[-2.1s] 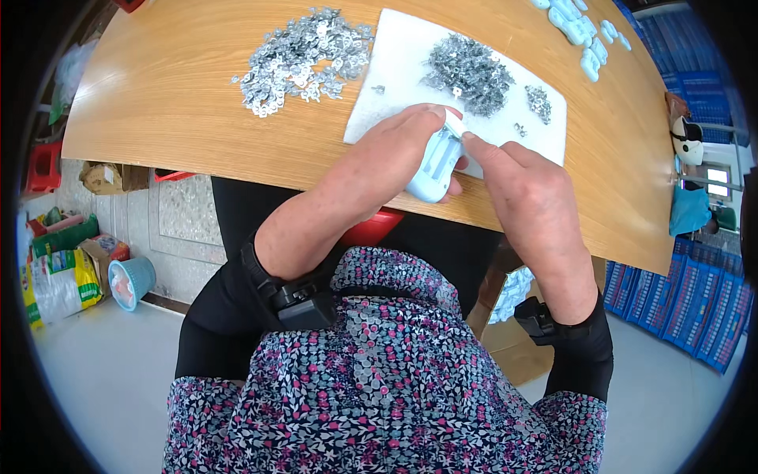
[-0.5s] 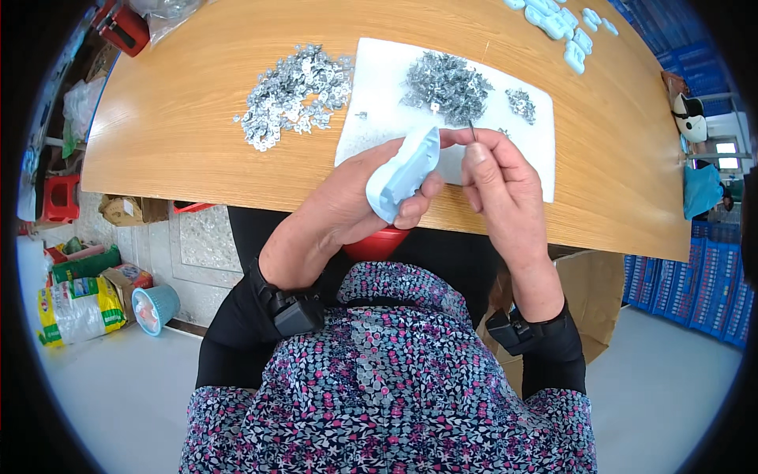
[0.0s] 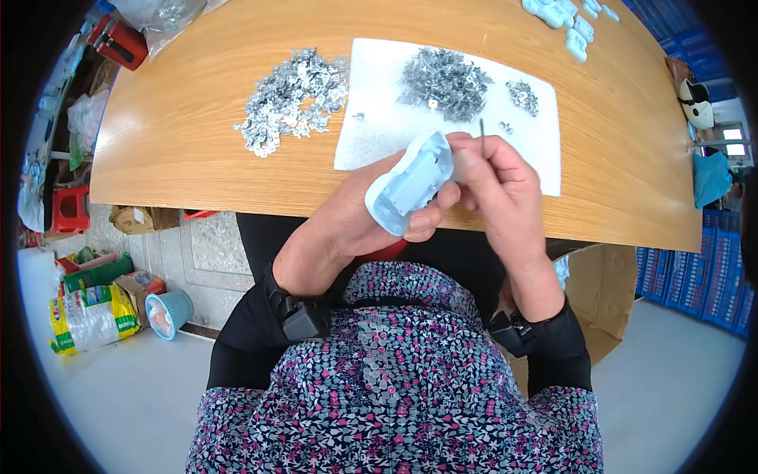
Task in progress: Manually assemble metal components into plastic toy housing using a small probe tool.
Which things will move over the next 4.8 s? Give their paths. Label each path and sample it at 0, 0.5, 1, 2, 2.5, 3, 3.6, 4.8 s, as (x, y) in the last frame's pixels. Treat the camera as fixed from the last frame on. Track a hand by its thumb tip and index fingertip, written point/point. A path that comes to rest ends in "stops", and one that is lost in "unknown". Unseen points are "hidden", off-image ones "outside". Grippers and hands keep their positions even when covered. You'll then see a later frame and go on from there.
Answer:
light blue plastic toy housing: (410, 182) (397, 180) (437, 181) (335, 170) (368, 163) (381, 178) (391, 190) (367, 191)
thin metal probe with clear handle: (482, 137) (544, 142) (531, 141) stops
left hand: (416, 149)/(465, 148) (392, 147)/(434, 133) (391, 179)/(404, 134) (326, 134)/(371, 128) (347, 107)/(404, 119) (366, 118)/(413, 148) (374, 130)/(421, 137) (366, 151)/(406, 167)
right hand: (470, 152)/(462, 151) (546, 148)/(553, 134) (459, 213)/(461, 189) (425, 106)/(420, 101) (425, 135)/(431, 132) (405, 144)/(419, 146) (404, 154)/(404, 150) (405, 169)/(403, 159)

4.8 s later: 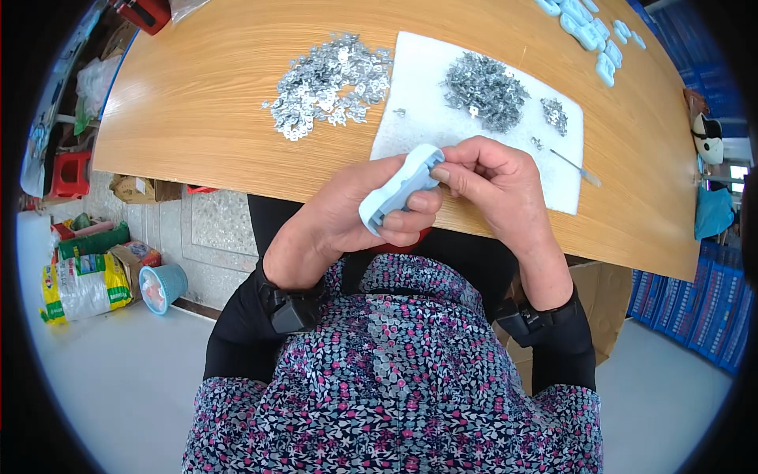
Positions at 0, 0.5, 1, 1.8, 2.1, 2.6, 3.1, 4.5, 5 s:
light blue plastic toy housing: (400, 188) (343, 184) (337, 157) (359, 151) (362, 156) (360, 164) (362, 169) (361, 169) (365, 176)
left hand: (406, 150)/(445, 170) (342, 150)/(371, 125) (342, 140)/(354, 108) (378, 143)/(370, 104) (378, 148)/(379, 109) (369, 157)/(391, 118) (370, 160)/(402, 129) (370, 162)/(402, 129) (374, 176)/(416, 157)
right hand: (440, 172)/(438, 161) (431, 117)/(429, 109) (426, 128)/(426, 123) outside (441, 20)/(447, 21) outside outside (355, 27)/(332, 21) (413, 47)/(410, 35)

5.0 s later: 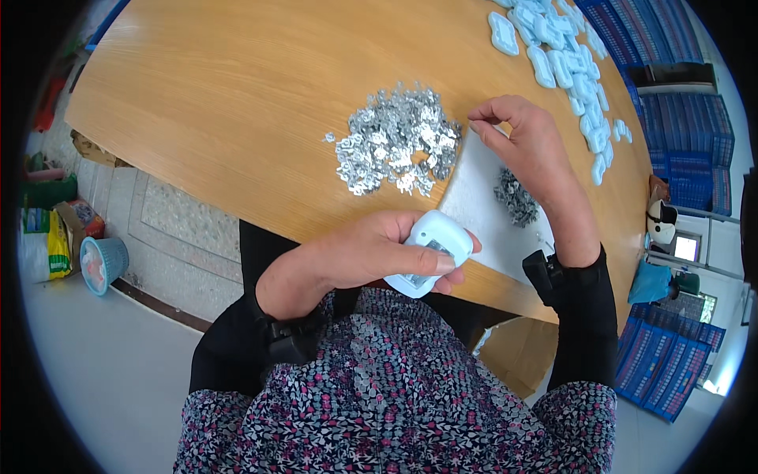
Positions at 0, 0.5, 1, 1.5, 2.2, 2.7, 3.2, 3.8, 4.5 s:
light blue plastic toy housing: (428, 254) (426, 255) (417, 228) (415, 219) (446, 249) (453, 256) (456, 266) (440, 268) (473, 285)
left hand: (449, 264)/(471, 245) (450, 265)/(466, 249) (439, 225)/(457, 204) (419, 182)/(451, 180) (457, 208)/(472, 209) (465, 216)/(484, 217) (464, 247)/(481, 211) (465, 236)/(485, 259) (500, 259)/(526, 266)
right hand: (482, 130)/(481, 115) (438, 167)/(439, 155) (494, 204)/(486, 193) (479, 217)/(476, 208) (476, 239)/(481, 232) (492, 241)/(481, 221) (481, 248)/(475, 231) (473, 249)/(473, 225) (508, 277)/(500, 259)

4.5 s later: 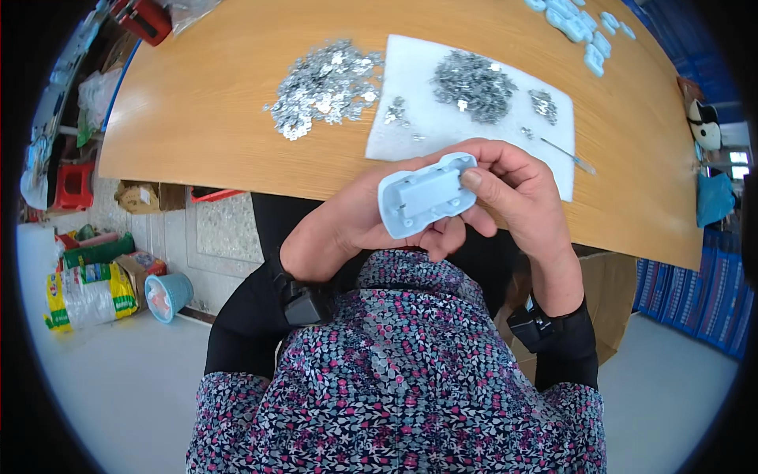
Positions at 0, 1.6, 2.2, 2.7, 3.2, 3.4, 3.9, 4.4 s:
light blue plastic toy housing: (595, 60) (595, 60) (595, 60) (590, 64) (579, 73) stops
bunch of light blue plastic housings: hidden outside (535, 3) (550, 32) (529, 41) (528, 38) (516, 6) (498, 16)
left hand: (438, 151)/(493, 158) outside (554, 11)/outside (599, 50)/(591, 30) (570, 56)/(563, 45) (557, 61)/(556, 47) (542, 65)/(551, 57) (573, 31)/(578, 20)
right hand: (471, 175)/(457, 158) (605, 206)/(610, 194) (603, 204)/(611, 191) (599, 202)/(610, 184) (602, 200)/(613, 184) (600, 200)/(610, 186) (603, 195)/(609, 187) (612, 192)/(616, 183)

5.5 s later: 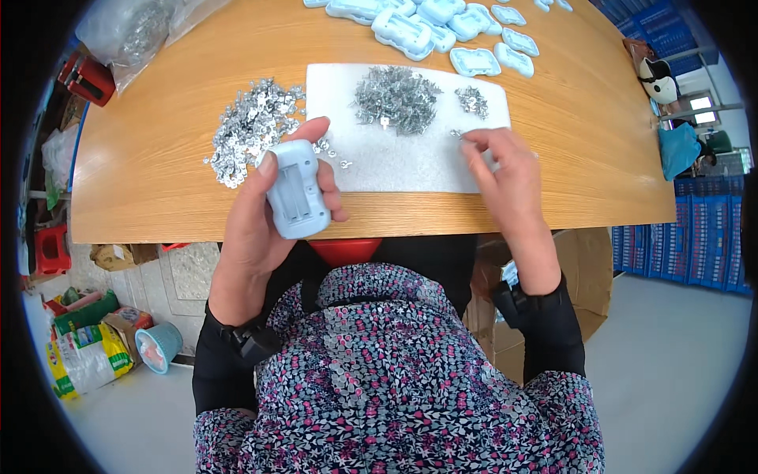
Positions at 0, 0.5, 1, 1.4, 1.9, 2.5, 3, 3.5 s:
light blue plastic toy housing: (296, 188) (359, 186) (349, 172) (354, 179) (367, 192) (371, 197) (375, 200) (381, 208)
small metal battery contact: (456, 133) (414, 166) (392, 165) (391, 167) (398, 160) (383, 163) hidden hidden
left hand: (270, 152)/(324, 125) (365, 153)/(396, 143) (380, 162)/(379, 127) (386, 171)/(384, 141) (377, 154)/(402, 154) (350, 142)/(399, 155) (355, 143)/(401, 156) (364, 186)/(388, 152)
right hand: (460, 153)/(463, 144) (431, 174)/(423, 156) (405, 177)/(403, 162) (407, 176)/(398, 165) (406, 169)/(400, 168) (396, 179)/(392, 163) (404, 164)/(400, 143) (395, 171)/(391, 167)

